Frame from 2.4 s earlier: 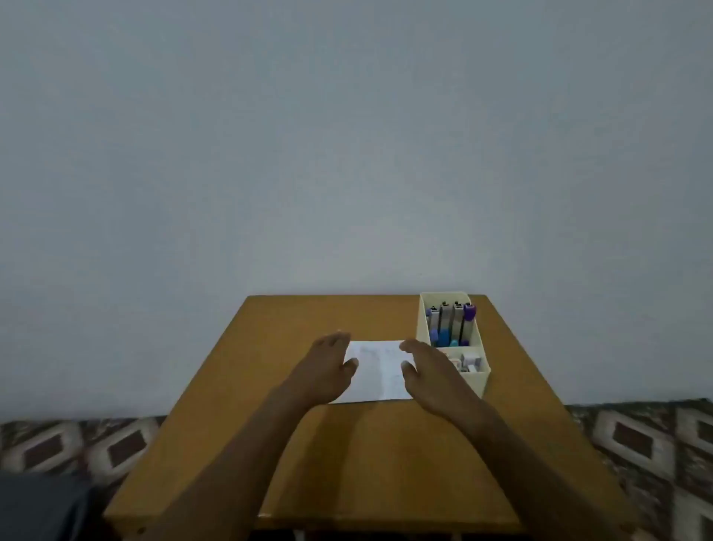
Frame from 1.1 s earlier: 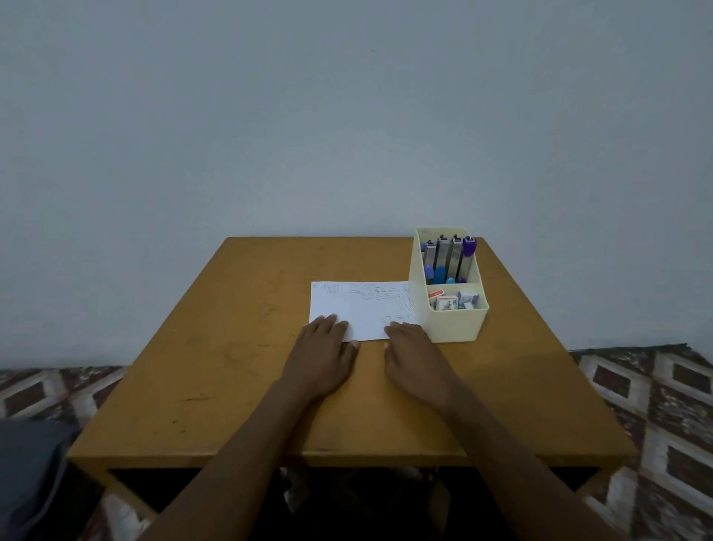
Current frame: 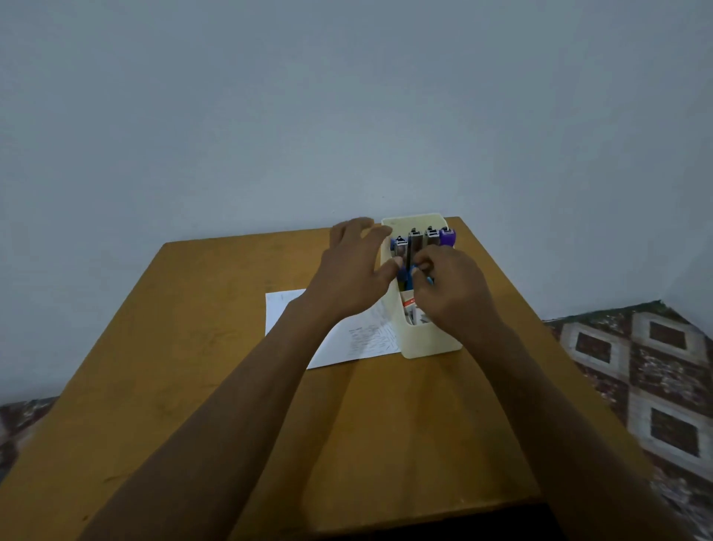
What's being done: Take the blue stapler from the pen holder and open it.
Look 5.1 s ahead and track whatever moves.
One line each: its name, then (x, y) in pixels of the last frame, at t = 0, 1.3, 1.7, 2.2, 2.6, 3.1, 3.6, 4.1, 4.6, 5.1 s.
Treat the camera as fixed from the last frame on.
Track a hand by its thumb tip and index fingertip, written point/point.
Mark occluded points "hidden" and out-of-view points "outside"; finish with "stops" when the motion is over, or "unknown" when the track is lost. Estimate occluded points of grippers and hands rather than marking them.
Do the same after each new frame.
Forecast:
small blue stapler: (399, 254) (316, 294) (314, 299) (316, 299) (315, 300) (318, 305) (315, 300) (316, 303) (320, 303) (317, 311)
left hand: (394, 256)/(387, 225) (306, 298)/(312, 301) (303, 303)/(309, 299) (307, 303)/(313, 294) (310, 306)/(314, 300) (313, 310)/(318, 306) (308, 306)/(316, 296) (310, 307)/(316, 300) (317, 304)/(319, 292) (312, 309)/(316, 303)
right hand: (414, 268)/(413, 263) (313, 295)/(311, 285) (317, 301)/(314, 287) (320, 297)/(321, 293) (322, 293)/(319, 292) (327, 299)/(325, 301) (316, 299)/(316, 295) (322, 299)/(318, 292) (325, 306)/(319, 297) (322, 309)/(316, 303)

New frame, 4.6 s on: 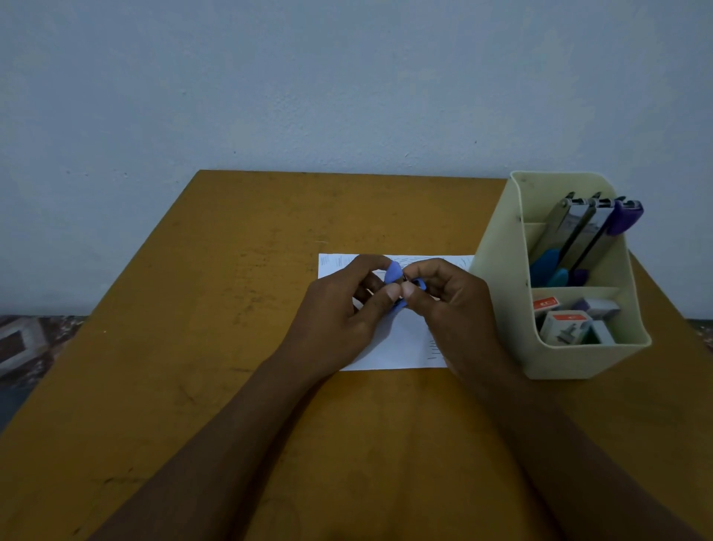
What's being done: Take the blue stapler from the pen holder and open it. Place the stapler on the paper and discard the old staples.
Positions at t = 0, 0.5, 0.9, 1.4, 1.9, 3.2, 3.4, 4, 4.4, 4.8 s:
small blue stapler: (397, 281) (392, 291) (385, 289) (390, 279) (383, 294) (383, 293) (391, 286) (384, 292) (370, 272) (379, 285)
left hand: (397, 285)/(398, 266) (387, 289)/(391, 280) (376, 275)/(376, 256) (355, 273)/(358, 273) (368, 282)/(383, 276) (365, 322)/(389, 291) (381, 278)/(400, 283) (376, 289)/(385, 270) (354, 257)/(365, 253) (369, 267)/(381, 277)
right hand: (401, 284)/(398, 273) (396, 288)/(393, 280) (398, 280)/(396, 275) (418, 266)/(414, 261) (416, 271)/(411, 260) (413, 274)/(402, 254) (410, 275)/(399, 256) (406, 289)/(409, 264) (384, 284)/(396, 251) (391, 279)/(397, 269)

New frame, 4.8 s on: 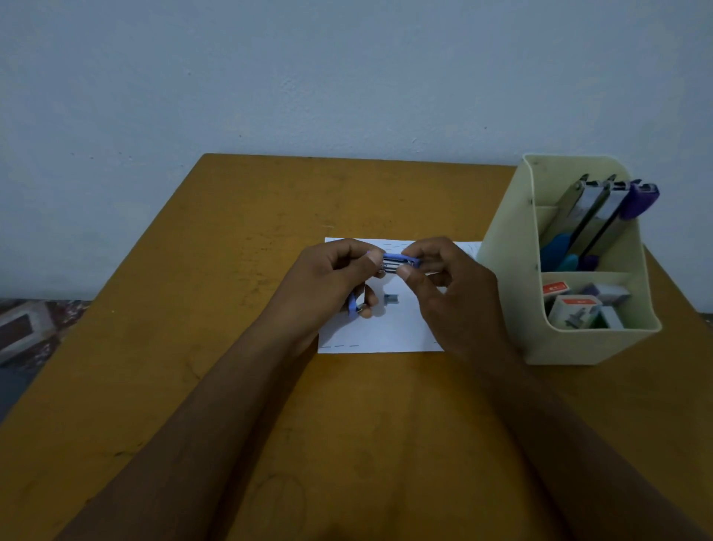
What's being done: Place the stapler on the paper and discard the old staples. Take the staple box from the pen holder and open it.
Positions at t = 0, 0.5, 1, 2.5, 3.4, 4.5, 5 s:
small blue stapler: (387, 267) (389, 270) (362, 269) (377, 281) stops
white and red staple box: (555, 289) (555, 289) (555, 289) (555, 289) (555, 289) (556, 304) hidden
white and red staple box: (574, 311) (574, 311) (574, 311) (574, 311) (574, 311) (609, 308) (602, 312)
left hand: (376, 250)/(388, 260) (388, 285)/(391, 256) (362, 274)/(354, 269) outside outside (576, 282)/(588, 268) (571, 290)/(582, 270)
right hand: (398, 263)/(404, 252) (409, 266)/(403, 258) (383, 302)/(384, 289) outside outside (609, 294)/(626, 290) (606, 303)/(603, 294)

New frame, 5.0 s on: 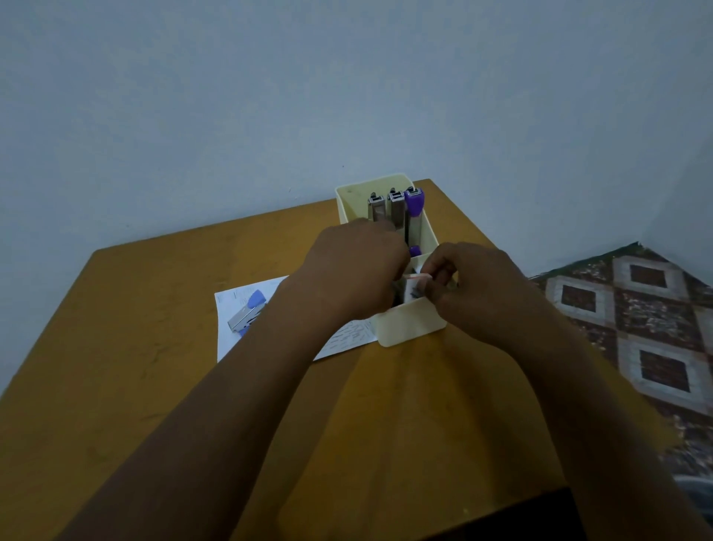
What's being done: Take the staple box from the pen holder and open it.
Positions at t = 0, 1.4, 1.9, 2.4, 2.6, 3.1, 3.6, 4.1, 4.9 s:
white and red staple box: hidden hidden (360, 229) (254, 277) (262, 287) (278, 279) (286, 274) stops
white and red staple box: (416, 287) (419, 286) (399, 287) stops
left hand: (392, 278)/(399, 260) (406, 267)/(398, 255) (336, 209)/(345, 211) (254, 305)/(246, 277) (264, 308)/(258, 282) (270, 298)/(266, 266) (259, 289)/(260, 265) (256, 296)/(275, 276) (281, 295)/(272, 291)
right hand: (417, 279)/(417, 273) (424, 280)/(420, 278) (384, 248)/(392, 228) (274, 271)/(282, 264) (279, 282)/(284, 279) (300, 270)/(294, 274) (312, 266)/(304, 269) stops

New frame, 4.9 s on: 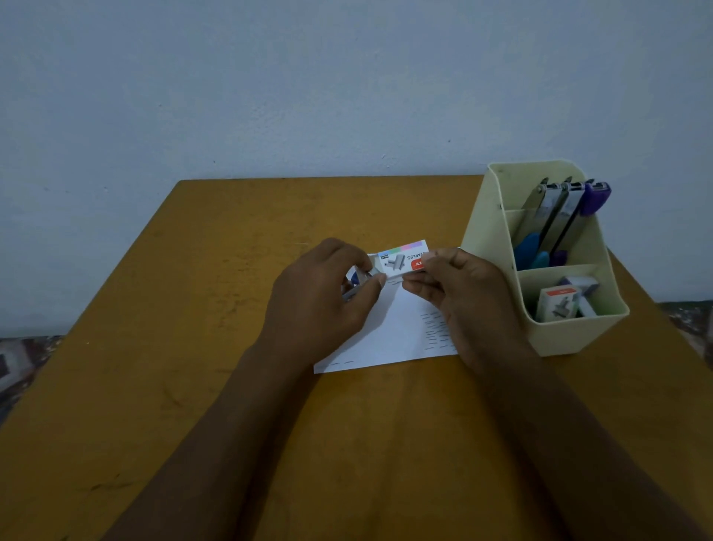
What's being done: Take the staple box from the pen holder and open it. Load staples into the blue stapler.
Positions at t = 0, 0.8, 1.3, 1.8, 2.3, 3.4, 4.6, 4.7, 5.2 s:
small blue stapler: (353, 283) (353, 283) (353, 283) (353, 283) (353, 289) (379, 282) (372, 292) (372, 292) (352, 300)
white and red staple box: (400, 260) (407, 254) (397, 268) (367, 288) stops
strip of new staples: (373, 271) (350, 249) (353, 257) (368, 263) hidden hidden hidden hidden hidden
left hand: (386, 277)/(372, 269) (341, 244)/(351, 236) (341, 258)/(347, 246) (359, 260)/(358, 247) (368, 303)/(361, 271) (326, 246)/(324, 241) (364, 289)/(366, 284) (362, 287)/(359, 287) (337, 289)/(336, 296)
right hand: (422, 254)/(414, 255) (433, 250)/(433, 224) (409, 268)/(421, 245) (374, 278)/(380, 258) (401, 276)/(401, 268) (401, 276)/(395, 260) (399, 273)/(390, 259) (403, 265)/(394, 254) (395, 279)/(400, 269)

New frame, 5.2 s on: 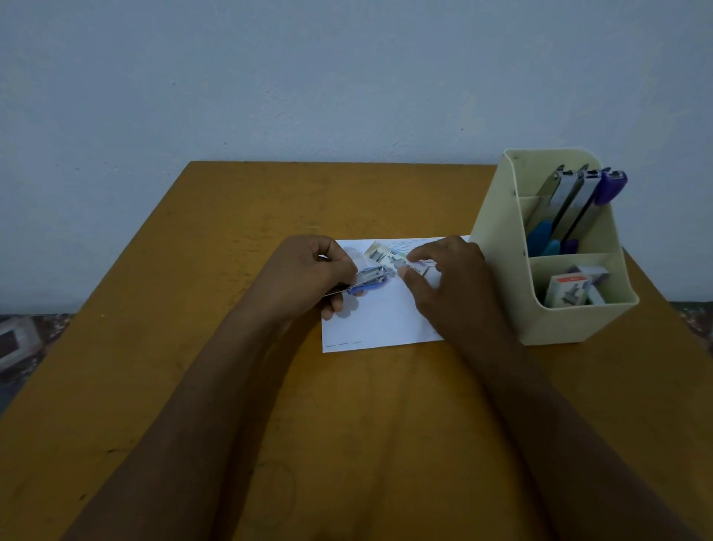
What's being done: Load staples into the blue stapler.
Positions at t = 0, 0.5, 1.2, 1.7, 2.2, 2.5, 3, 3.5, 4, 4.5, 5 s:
small blue stapler: (363, 281) (361, 289) (361, 290) (357, 288) (376, 282) (372, 277) (305, 262) (299, 272) (304, 268) (310, 260) (325, 260)
left hand: (347, 271)/(347, 279) (350, 276)/(352, 284) (350, 279)/(352, 288) (345, 276)/(350, 286) (365, 273)/(380, 267) (376, 275)/(373, 298) (308, 259)/(293, 282) (304, 282)/(298, 278) (303, 275)/(305, 262) (317, 266)/(310, 253) (327, 265)/(322, 237)
right hand: (405, 264)/(410, 254) (379, 274)/(380, 265) (378, 287)/(377, 269) (382, 291)/(383, 270) (392, 279)/(392, 272) (383, 275)/(382, 264) (374, 275)/(379, 253) (349, 250)/(355, 234) (351, 240)/(358, 233) (353, 241)/(360, 233) (358, 237)/(362, 235)

